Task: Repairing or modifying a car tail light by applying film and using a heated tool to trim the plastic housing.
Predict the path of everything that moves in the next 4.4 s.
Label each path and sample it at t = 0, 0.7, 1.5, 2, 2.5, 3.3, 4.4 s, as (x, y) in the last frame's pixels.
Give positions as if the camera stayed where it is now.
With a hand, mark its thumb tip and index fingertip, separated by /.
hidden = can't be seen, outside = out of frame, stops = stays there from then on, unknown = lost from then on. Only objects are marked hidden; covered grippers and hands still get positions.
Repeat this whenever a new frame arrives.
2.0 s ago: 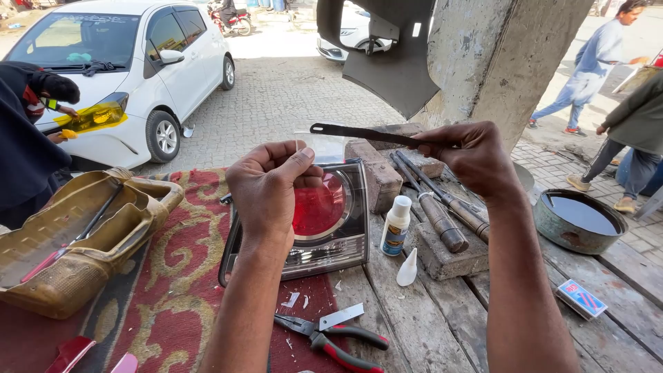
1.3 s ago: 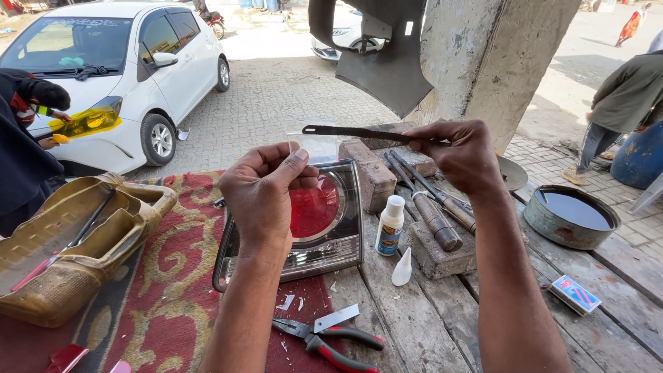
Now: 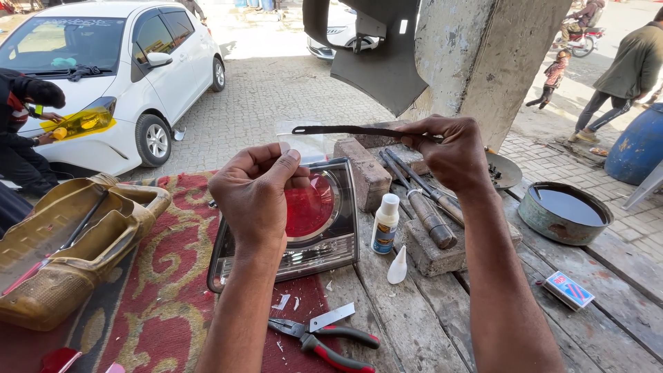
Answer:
clear plastic piece: (300, 143) (302, 145) (323, 148) (344, 152) stops
flat black metal blade: (365, 131) (364, 130) (386, 87) (417, 164) (415, 168) stops
left hand: (297, 154)/(288, 147) (298, 155)/(290, 149) (314, 157)/(308, 148) (330, 162)/(323, 151) stops
right hand: (396, 138)/(394, 130) (397, 139)/(393, 132) (419, 123)/(418, 115) (435, 173)/(430, 164) (430, 185)/(423, 180) (428, 185)/(424, 182) (425, 184)/(419, 181)

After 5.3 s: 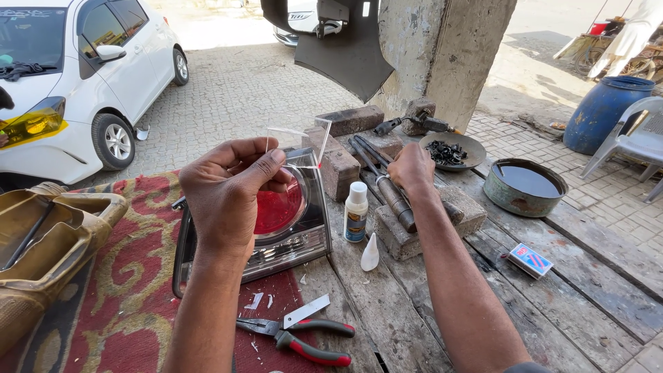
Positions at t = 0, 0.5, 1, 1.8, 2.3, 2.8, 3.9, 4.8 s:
clear plastic piece: (296, 144) (297, 144) (298, 143) (296, 143) (296, 144) (284, 143) (273, 143) (271, 141)
flat black metal blade: (380, 154) (380, 153) (382, 153) (382, 153) (391, 140) (310, 106) (317, 127) (315, 125)
left hand: (285, 152)/(276, 143) (284, 152)/(275, 144) (284, 151)/(276, 144) (282, 152)/(274, 143) (283, 151)/(275, 143) (270, 154)/(264, 143) (262, 150)/(253, 140) (259, 147)/(251, 140)
right hand: (394, 170)/(388, 170) (397, 168)/(394, 170) (398, 167)/(393, 168) (399, 167)/(392, 167) (402, 145)/(401, 137) (365, 130)/(363, 119) (366, 143)/(364, 131) (365, 141)/(363, 126)

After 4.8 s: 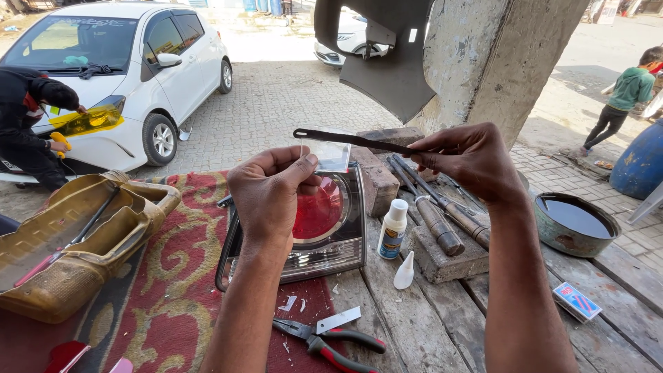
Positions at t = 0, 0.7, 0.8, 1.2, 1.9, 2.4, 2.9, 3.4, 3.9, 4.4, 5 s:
clear plastic piece: (325, 153) (323, 148) (323, 148) (321, 148) (316, 145) stops
left hand: (314, 157)/(307, 150) (313, 157)/(306, 147) (312, 158)/(305, 147) (311, 158)/(304, 146) (305, 156)/(298, 146) stops

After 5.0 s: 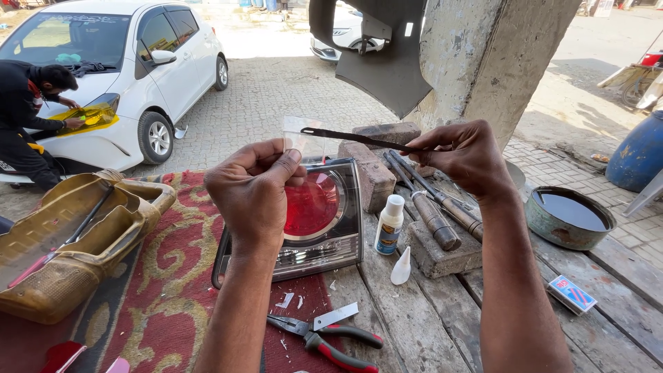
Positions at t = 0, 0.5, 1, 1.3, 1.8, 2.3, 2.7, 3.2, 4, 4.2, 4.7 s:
clear plastic piece: (306, 140) (317, 147) (331, 153) (328, 149) (337, 143) (357, 153) (371, 157) (365, 156) (344, 143) (339, 137) (333, 135)
flat black metal blade: (369, 140) (361, 140) (394, 65) (435, 105) (430, 151) (413, 168) stops
left hand: (297, 153)/(291, 143) (307, 157)/(301, 148) (321, 162)/(317, 150) (315, 158)/(311, 146) (325, 154)/(318, 145) (347, 168)/(337, 162) (356, 171)/(348, 165) (350, 167)/(342, 163) (334, 155)/(322, 150) (330, 152)/(320, 146) (329, 153)/(316, 149)
right hand: (405, 157)/(407, 141) (400, 154)/(401, 140) (418, 111)/(425, 103) (449, 145)/(445, 135) (437, 173)/(434, 164) (426, 185)/(421, 179) (429, 186)/(423, 181) stops

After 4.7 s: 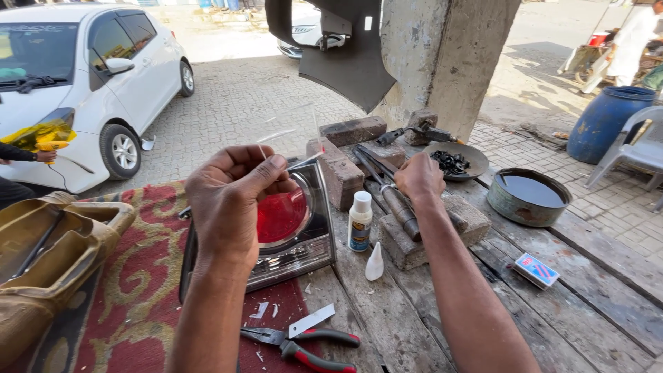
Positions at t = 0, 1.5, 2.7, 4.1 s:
right hand: (402, 175)/(396, 173) (401, 176)/(394, 176) (404, 175)/(397, 174) (375, 125)/(370, 124)

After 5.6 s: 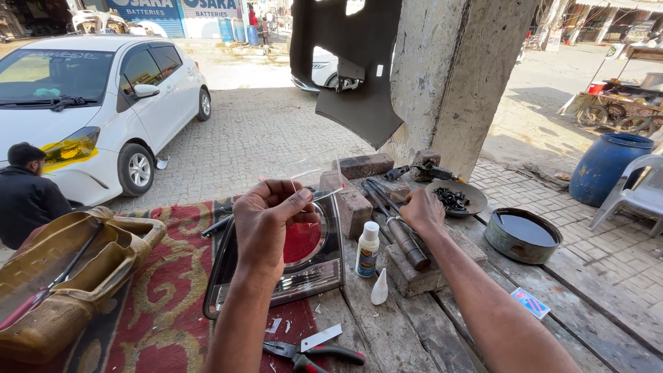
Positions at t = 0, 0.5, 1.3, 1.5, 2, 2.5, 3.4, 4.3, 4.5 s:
clear plastic piece: (314, 178) (322, 180) (310, 179) (295, 174) (251, 176) (251, 169) stops
flat black metal blade: (393, 192) (392, 196) (404, 159) (377, 132) (309, 181) (304, 184) stops
left hand: (311, 195)/(302, 189) (317, 196)/(310, 192) (309, 192)/(301, 187) (295, 190)/(286, 185) (254, 180)/(244, 182) (257, 178)/(245, 183) (262, 180)/(252, 183) stops
right hand: (407, 210)/(404, 207) (405, 213)/(403, 209) (414, 187)/(412, 177) (395, 178)/(385, 176) (343, 210)/(337, 198) (339, 211)/(332, 199) (343, 216)/(335, 205) (343, 221)/(334, 211) (342, 222)/(333, 212)

